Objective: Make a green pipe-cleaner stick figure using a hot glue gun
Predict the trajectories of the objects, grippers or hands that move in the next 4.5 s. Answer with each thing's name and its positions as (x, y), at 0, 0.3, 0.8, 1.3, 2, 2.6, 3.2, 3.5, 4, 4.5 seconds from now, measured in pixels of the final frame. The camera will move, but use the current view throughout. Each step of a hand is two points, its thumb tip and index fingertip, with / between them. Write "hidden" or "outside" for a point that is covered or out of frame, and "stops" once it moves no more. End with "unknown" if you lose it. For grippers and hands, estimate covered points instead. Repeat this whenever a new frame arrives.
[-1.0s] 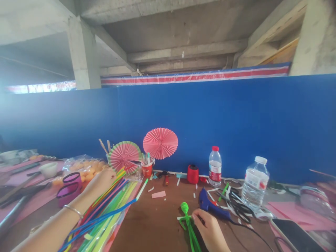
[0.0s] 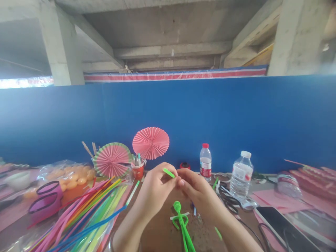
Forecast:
green pipe-cleaner stick figure: (182, 224) (182, 224) (188, 220) (179, 196) (181, 190) (180, 187) (180, 185) (180, 185) (182, 180) (179, 177)
green pipe cleaner: (172, 174) (190, 176) (188, 186) hidden hidden hidden hidden hidden hidden hidden
left hand: (179, 177)/(177, 179) (171, 183)/(169, 179) (181, 218)/(182, 201) (177, 184)/(176, 176) (179, 183)/(176, 169) (178, 180)/(177, 177) (178, 179)/(176, 178) (178, 180)/(178, 180) (178, 184)/(182, 186) (174, 174)/(174, 179)
right hand: (178, 181)/(173, 176) (196, 178)/(194, 183) (199, 185)/(194, 187) (193, 195)/(190, 198) (186, 184)/(183, 186) (187, 182)/(183, 184) (189, 181)/(187, 187) (189, 181)/(185, 186) (188, 182)/(185, 188) (185, 182)/(183, 184)

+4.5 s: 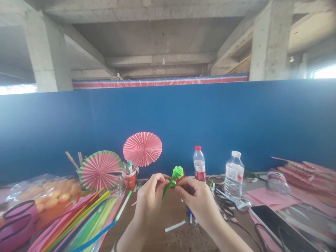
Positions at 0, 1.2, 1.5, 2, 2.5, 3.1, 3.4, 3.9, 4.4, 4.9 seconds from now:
green pipe-cleaner stick figure: (171, 183) (174, 189) (173, 189) (173, 189) (173, 188) (172, 189) (171, 189) (170, 190) (171, 190) (164, 184)
green pipe cleaner: hidden hidden hidden hidden hidden (175, 184) (192, 212) (180, 215) (184, 213) (188, 213)
left hand: (165, 180)/(166, 186) (176, 185)/(168, 179) (176, 183)/(169, 180) (174, 182)/(170, 179) (174, 183)/(176, 180) (172, 180)/(171, 179) (172, 182)/(174, 179) (172, 182)/(177, 178) (176, 181)/(174, 184) (165, 176)/(163, 176)
right hand: (178, 187)/(175, 190) (182, 186)/(181, 192) (182, 186)/(181, 192) (181, 186)/(181, 192) (182, 187)/(180, 192) (181, 187)/(178, 190) (180, 183)/(178, 180) (180, 181)/(180, 187) (182, 179)/(190, 190) (174, 189)/(177, 200)

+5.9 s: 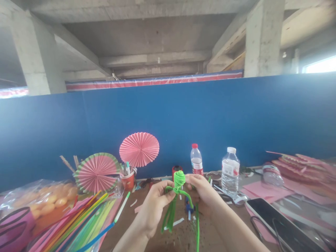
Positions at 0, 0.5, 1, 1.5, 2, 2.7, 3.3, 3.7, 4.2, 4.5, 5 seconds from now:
green pipe-cleaner stick figure: (174, 197) (171, 193) (168, 185) (171, 190) (173, 192) (178, 194) (179, 201) (173, 201) (172, 189) (171, 189) (173, 184)
green pipe cleaner: (196, 213) (192, 222) (209, 212) (181, 202) (185, 227) (161, 226) (158, 229) (168, 181) hidden hidden hidden
left hand: (177, 191)/(181, 189) (171, 187)/(172, 188) (170, 186)/(168, 183) (173, 186)/(172, 182) (173, 185)/(178, 182) (175, 194)/(172, 190) (174, 198)/(172, 189) (168, 186)/(166, 184) (173, 185)/(173, 179) (172, 181)/(173, 180) (172, 185)/(177, 182)
right hand: (182, 178)/(189, 187) (180, 177)/(178, 183) (171, 194)/(163, 193) (172, 184)/(172, 186) (175, 184)/(173, 183) (179, 180)/(177, 185) (178, 184)/(180, 191) (174, 188)/(175, 192) (175, 183)/(176, 183) (175, 183)/(176, 183) (176, 184)/(177, 187)

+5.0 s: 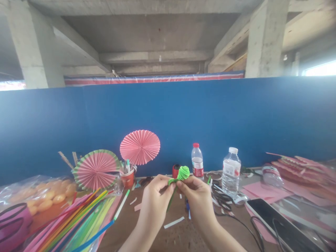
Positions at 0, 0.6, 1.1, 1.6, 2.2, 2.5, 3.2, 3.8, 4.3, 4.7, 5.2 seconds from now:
green pipe-cleaner stick figure: (176, 183) (170, 184) (168, 185) (166, 185) (165, 184) (168, 182) (183, 210) (186, 206) (188, 211) (186, 208) (188, 211)
green pipe cleaner: hidden (188, 171) (204, 178) (215, 180) (202, 215) (197, 216) (182, 169) (181, 164) (196, 168) (186, 168) (186, 166)
left hand: (175, 183)/(180, 180) (170, 180)/(173, 177) (169, 179)/(173, 177) (165, 175)/(165, 175) (166, 175)/(167, 177) (166, 185)/(166, 191) (177, 212)/(176, 201) (180, 206)/(176, 191) (184, 211)/(176, 194) (181, 209)/(174, 194) (182, 212)/(177, 197)
right hand: (178, 183)/(180, 186) (180, 179)/(176, 177) (182, 175)/(176, 172) (180, 181)/(180, 179) (173, 195)/(172, 190) (169, 200)/(166, 199) (177, 197)/(179, 202) (180, 190)/(177, 189) (185, 199)/(181, 198) (188, 203)/(186, 202) (192, 186)/(183, 184)

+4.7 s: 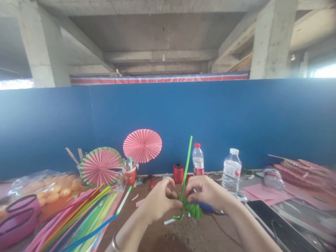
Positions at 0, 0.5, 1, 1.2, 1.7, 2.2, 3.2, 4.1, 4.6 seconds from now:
green pipe-cleaner stick figure: (186, 205) (187, 207) (176, 181) (175, 181) (169, 175) (166, 173) (179, 196) (171, 175) (176, 190)
green pipe cleaner: (187, 167) (187, 165) hidden hidden hidden hidden (185, 193) hidden hidden
left hand: (181, 206)/(174, 191) (182, 208)/(178, 194) (176, 185)/(172, 181) (173, 182)/(172, 178) (169, 178)/(165, 174) (162, 176)/(163, 174) (171, 197)/(174, 198) (167, 178)/(167, 177) (167, 192)/(170, 193)
right hand: (188, 200)/(186, 199) (192, 184)/(183, 182) (184, 183)/(181, 188) (183, 183)/(182, 189) (182, 184)/(183, 192) (181, 196)/(178, 197) (191, 189)/(193, 199) (176, 193)/(177, 201) (181, 192)/(184, 200)

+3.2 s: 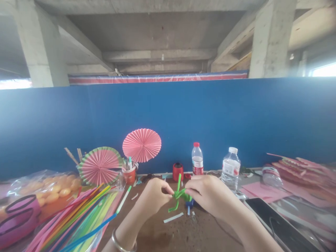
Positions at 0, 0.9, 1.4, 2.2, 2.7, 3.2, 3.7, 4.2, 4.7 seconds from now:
green pipe-cleaner stick figure: (178, 195) (170, 174) (175, 189) (173, 176) (175, 185) (189, 206) (182, 183) (168, 172) (186, 203)
green pipe cleaner: (184, 192) hidden hidden hidden hidden (183, 194) (178, 183) (166, 185) (181, 194)
left hand: (170, 195)/(174, 197) (166, 176)/(166, 175) (166, 191)/(169, 192) (169, 180)/(158, 183) (167, 187)/(167, 192) (175, 204)/(170, 202) (175, 186)/(165, 187) (157, 178)/(162, 183) (169, 199)/(170, 205)
right hand: (190, 187)/(192, 197) (175, 192)/(176, 199) (180, 191)/(183, 199) (174, 189)/(174, 197) (182, 189)/(184, 198) (187, 185)/(187, 191) (178, 188)/(178, 196) (172, 196)/(173, 204) (186, 182)/(186, 188)

